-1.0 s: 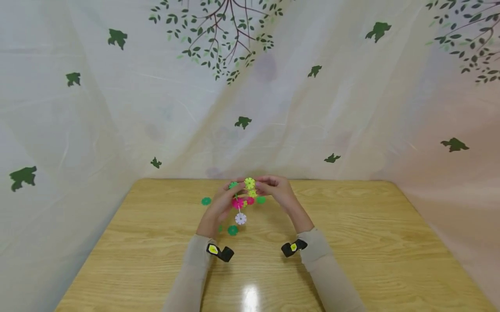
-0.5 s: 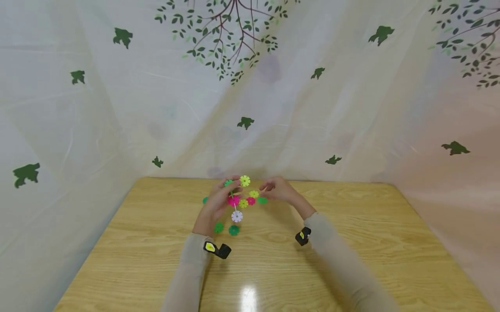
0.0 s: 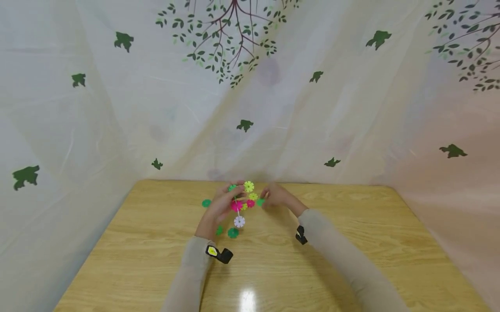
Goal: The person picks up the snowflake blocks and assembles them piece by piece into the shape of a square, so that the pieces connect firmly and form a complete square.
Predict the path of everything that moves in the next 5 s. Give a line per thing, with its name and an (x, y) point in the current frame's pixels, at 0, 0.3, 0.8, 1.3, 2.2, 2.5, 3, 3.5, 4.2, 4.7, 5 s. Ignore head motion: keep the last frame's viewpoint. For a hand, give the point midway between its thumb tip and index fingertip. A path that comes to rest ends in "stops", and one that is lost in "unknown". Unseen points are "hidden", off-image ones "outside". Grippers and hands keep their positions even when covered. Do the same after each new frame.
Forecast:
multicolored snowflake block assembly: (237, 201) (238, 202) (238, 203) (238, 203) (237, 205) (237, 207) (237, 206) (239, 210) (235, 213) (228, 210) (225, 208)
light green snowflake block: (260, 202) (262, 204) (265, 197) (262, 187) (260, 191) (260, 192) (259, 190) (256, 190) (253, 190) (244, 186) (240, 184)
right hand: (263, 203) (265, 205) (266, 197) (263, 188) (259, 191) (258, 193) (257, 192) (255, 191) (250, 191) (248, 191) (245, 199)

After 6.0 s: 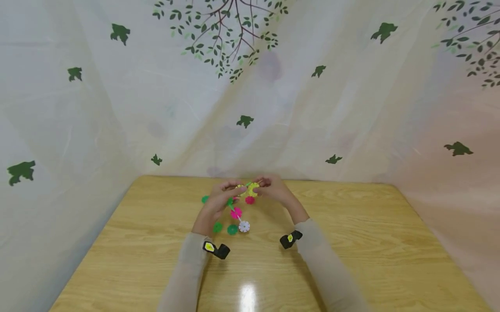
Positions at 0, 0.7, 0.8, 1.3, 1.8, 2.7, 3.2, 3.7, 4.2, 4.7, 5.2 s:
multicolored snowflake block assembly: (234, 207) (237, 208) (237, 208) (238, 208) (237, 208) (246, 214) (236, 207) (227, 202) (234, 205) (240, 208) (238, 208)
light green snowflake block: (248, 185) (253, 188) (253, 189) (252, 187) (253, 188) (247, 187) (244, 187) (233, 182) (240, 186) (245, 188) (244, 187)
yellow snowflake block: (253, 187) (260, 185) (259, 184) (258, 183) (257, 183) (258, 188) (246, 179) (235, 174) (241, 177) (247, 179) (246, 179)
yellow snowflake block: (253, 194) (253, 194) (253, 194) (253, 194) (253, 194) (253, 194) (253, 194) (253, 194) (255, 194) (265, 199) (255, 203)
left hand: (245, 187) (250, 190) (251, 190) (252, 188) (251, 187) (258, 191) (244, 183) (233, 178) (240, 180) (246, 183) (245, 183)
right hand: (254, 187) (260, 181) (259, 181) (260, 181) (259, 181) (260, 182) (262, 181) (256, 191) (255, 196) (266, 201) (256, 204)

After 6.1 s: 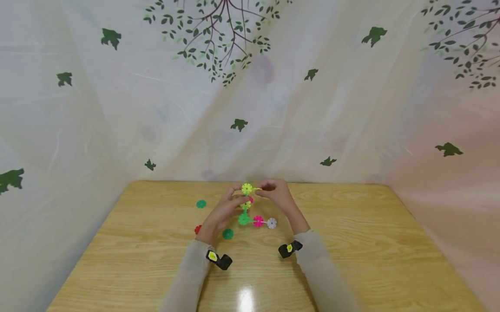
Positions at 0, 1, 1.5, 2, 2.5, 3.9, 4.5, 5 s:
light green snowflake block: (246, 197) (247, 198) (246, 198) (245, 199) (246, 199) (238, 207) hidden hidden
yellow snowflake block: (247, 189) (247, 190) (246, 190) (245, 191) (246, 190) (237, 196) stops
yellow snowflake block: (256, 189) (256, 190) (256, 192) (255, 192) (255, 192) (248, 197) stops
right hand: (257, 191) (257, 192) (254, 193) (253, 193) (254, 193) (253, 196) (249, 201) (255, 204)

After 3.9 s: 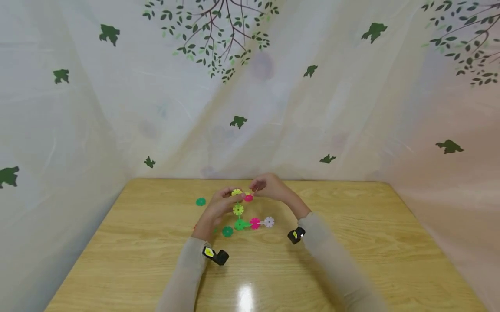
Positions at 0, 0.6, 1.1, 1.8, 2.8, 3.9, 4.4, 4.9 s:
pink snowflake block: (248, 198) (248, 198) (254, 199) (257, 189) (254, 191) stops

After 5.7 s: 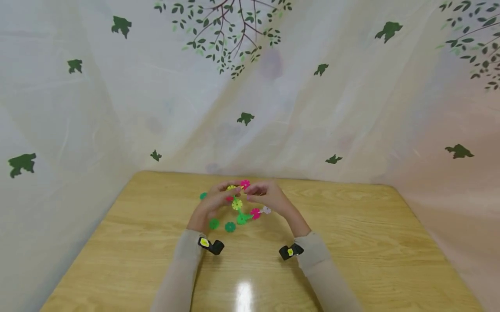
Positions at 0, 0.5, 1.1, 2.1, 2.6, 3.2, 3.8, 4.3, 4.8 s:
dark green snowflake block: (230, 227) (230, 227) (231, 228) (246, 240) (256, 210) (260, 184) stops
right hand: (247, 196) (233, 223) (232, 235) (245, 242) (255, 209) (262, 183) (261, 185) stops

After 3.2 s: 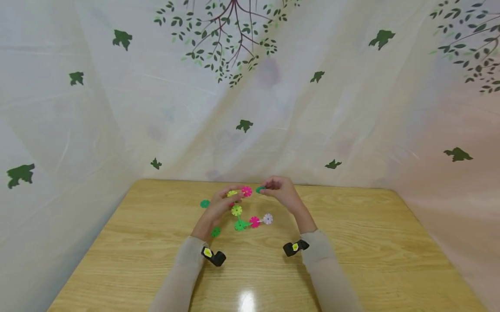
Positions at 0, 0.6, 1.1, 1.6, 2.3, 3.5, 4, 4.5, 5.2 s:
multicolored snowflake block assembly: (237, 213) (237, 214) (237, 215) (237, 214) (237, 215) (230, 212) (227, 208) (227, 210) (228, 213)
dark green snowflake block: (260, 190) (258, 190) (260, 192) (258, 193) (258, 196) (249, 189) stops
light green snowflake block: (216, 231) (216, 231) (216, 231) (216, 231) (216, 231) (216, 231) (216, 231) (218, 235) (236, 248)
left hand: (244, 190) (246, 191) (245, 192) (246, 192) (247, 195) (236, 191) stops
right hand: (261, 189) (260, 191) (260, 193) (260, 194) (261, 197) (236, 216) (216, 231) (217, 240) (235, 253)

